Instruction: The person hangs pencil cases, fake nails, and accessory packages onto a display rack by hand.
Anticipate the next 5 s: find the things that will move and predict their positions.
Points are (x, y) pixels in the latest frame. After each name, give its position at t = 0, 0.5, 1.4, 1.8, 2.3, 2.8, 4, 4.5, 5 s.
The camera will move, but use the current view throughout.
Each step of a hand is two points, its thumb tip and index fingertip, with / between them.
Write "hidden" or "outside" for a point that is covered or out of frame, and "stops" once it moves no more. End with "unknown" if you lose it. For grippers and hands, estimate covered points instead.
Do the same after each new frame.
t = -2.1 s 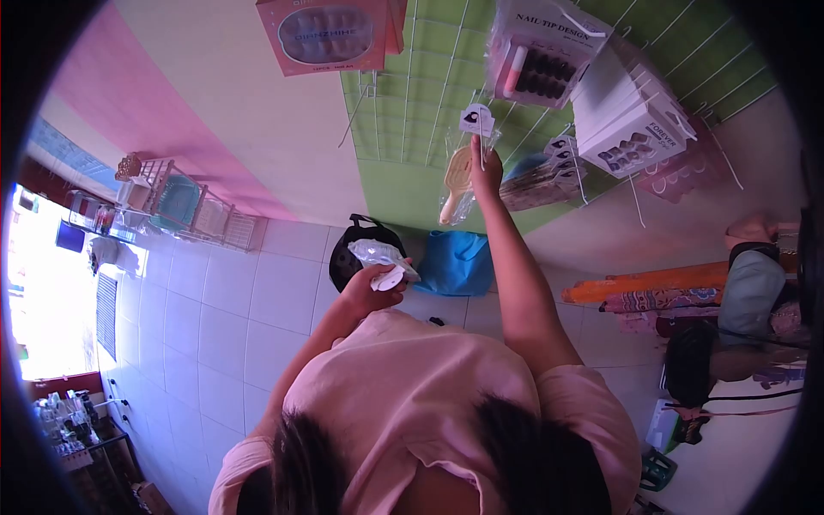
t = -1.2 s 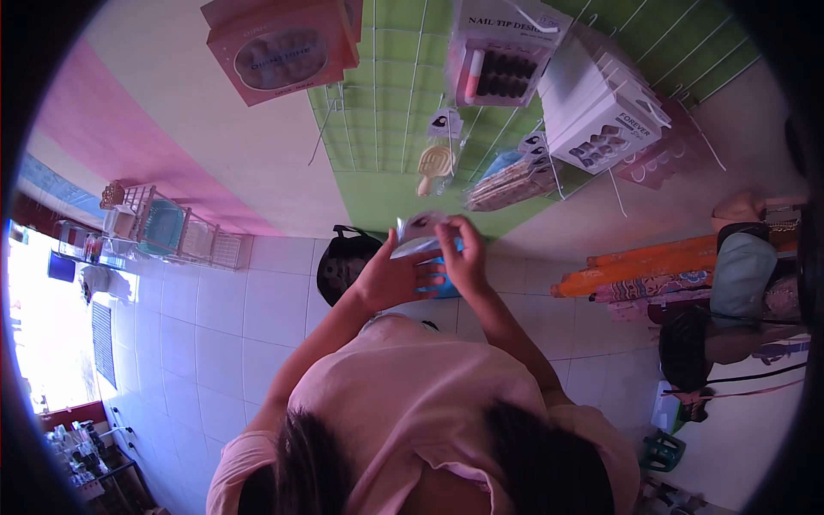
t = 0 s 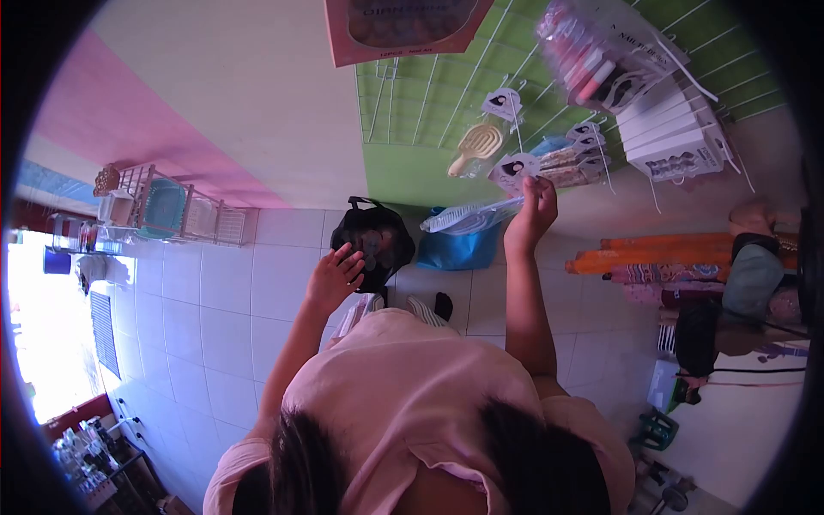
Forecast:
packaged blue hairbrush: (474, 212) (474, 216) (475, 223) (478, 190) (482, 154) stops
blue bear brush on pink card: hidden hidden hidden hidden hidden hidden (362, 248) (370, 248) (375, 222)
left hand: (333, 251)/(349, 245) (340, 250)/(357, 247) (344, 263)/(357, 254) (339, 262)/(352, 251) (315, 268)/(325, 258) (364, 262)/(366, 263) (354, 253)/(348, 254) (350, 245)/(344, 247) (349, 251)/(344, 248)
right hand: (529, 179)/(527, 180) (528, 184)/(527, 184) (528, 176)/(526, 179) (519, 150)/(518, 151) (496, 176)/(505, 177) (388, 258)/(389, 261) (365, 256)/(367, 257) (370, 257)/(377, 249) (379, 238)/(386, 236)

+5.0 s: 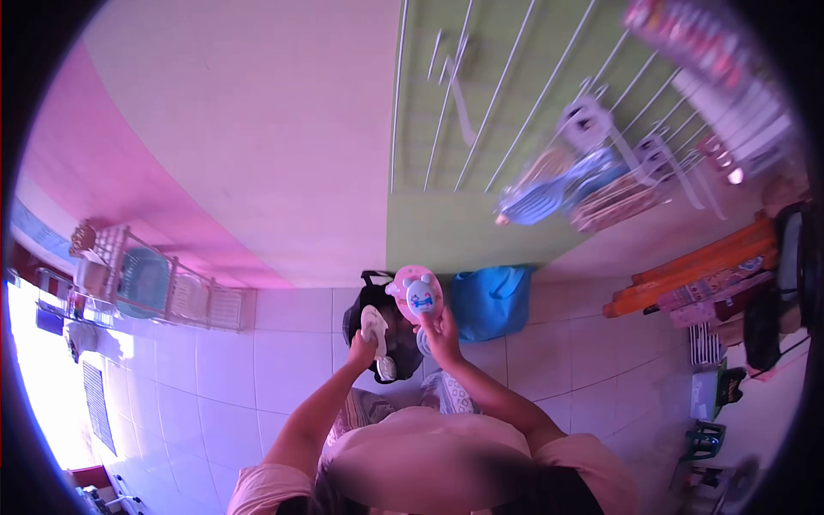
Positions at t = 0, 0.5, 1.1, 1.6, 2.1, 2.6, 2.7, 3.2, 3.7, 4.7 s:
blue bear brush on pink card: (420, 299) (512, 232) (492, 190) (452, 113) outside stops
pink bear brush on pink card: hidden hidden (337, 340) (326, 252) (339, 293) (487, 208) (489, 209) (455, 135) (451, 96) (451, 96)
cream bear brush on pink card: (375, 332) (343, 378) (330, 363) (316, 328) (330, 327) (336, 315) (340, 317) (351, 304) (382, 286) (440, 180)
left hand: (374, 337)/(367, 333) (336, 393)/(336, 379) (324, 370)/(327, 352) (297, 334)/(319, 310) (305, 324)/(357, 298) (322, 314)/(338, 299) (330, 312)/(344, 300) (313, 287)/(357, 279) (335, 248)/(361, 219) unknown
right hand: (420, 319)/(428, 314) (484, 285)/(488, 281) (476, 238)/(476, 233) (442, 168)/(472, 157) (401, 275)/(360, 250) (490, 247)/(498, 212) (489, 245)/(499, 211) (469, 170)/(474, 159) (405, 285)/(402, 252) (470, 158)/(468, 162)

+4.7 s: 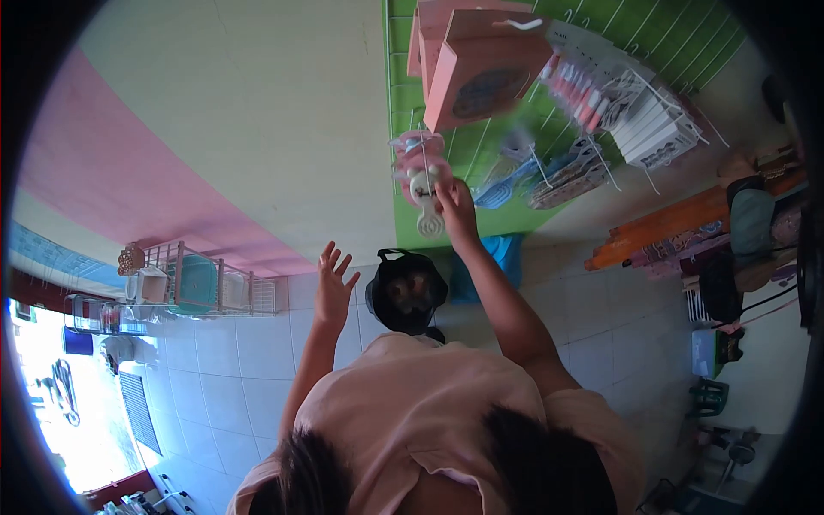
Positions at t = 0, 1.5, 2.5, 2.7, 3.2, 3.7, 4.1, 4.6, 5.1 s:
cream bear brush on pink card: (426, 189) hidden hidden hidden hidden (421, 173) stops
white bear drawstring pouch: hidden (402, 290) (402, 290) (402, 289) (424, 302) (457, 341) (519, 380) (605, 433) (646, 387)
pink drawstring pouch: hidden hidden hidden hidden (407, 307) (409, 335) (415, 354) (504, 418) (550, 387)
peach drawstring pouch: hidden (418, 283) (418, 283) (418, 284) (399, 308) (391, 341) (447, 358) (525, 423) (568, 388)
right hand: (438, 185)/(439, 184) (409, 309)/(409, 308) (420, 305)/(420, 305) (422, 300)/(422, 302) (413, 290)/(410, 289) (445, 319)/(443, 304) (523, 344)/(517, 327) (590, 387)/(585, 384) (633, 349)/(629, 346)

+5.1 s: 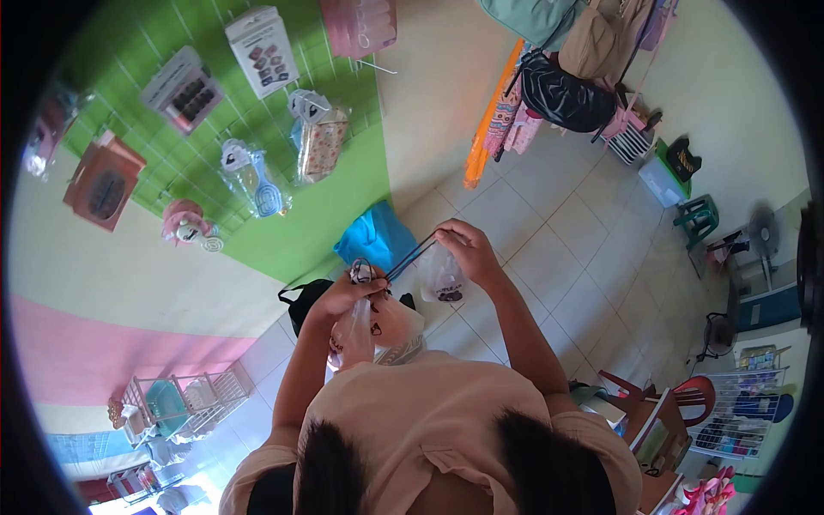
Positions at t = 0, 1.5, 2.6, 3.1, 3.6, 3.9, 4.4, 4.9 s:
white bear drawstring pouch: (442, 274) (405, 84) (394, 90) (391, 79) (393, 26) (376, 50) stops
pink drawstring pouch: (355, 335) (366, 172) (364, 181) (359, 176) (356, 181) (355, 183) (354, 179) (364, 188)
peach drawstring pouch: (393, 324) (394, 165) (391, 169) (388, 164) (384, 166) (381, 168) (380, 161) (371, 175)
left hand: (385, 283)/(385, 281) (380, 137)/(379, 142) (384, 149)/(381, 148) (377, 139)/(378, 140) (371, 142)/(373, 141) (368, 142)/(370, 142) (348, 136)/(354, 134) (342, 145)/(352, 151)
right hand: (440, 237)/(436, 236) (422, 127)/(424, 125) (393, 134)/(383, 122) (396, 125)/(387, 119) (392, 72)/(388, 70) (372, 69)/(370, 70) (373, 58)/(370, 59) (363, 159)/(369, 153)

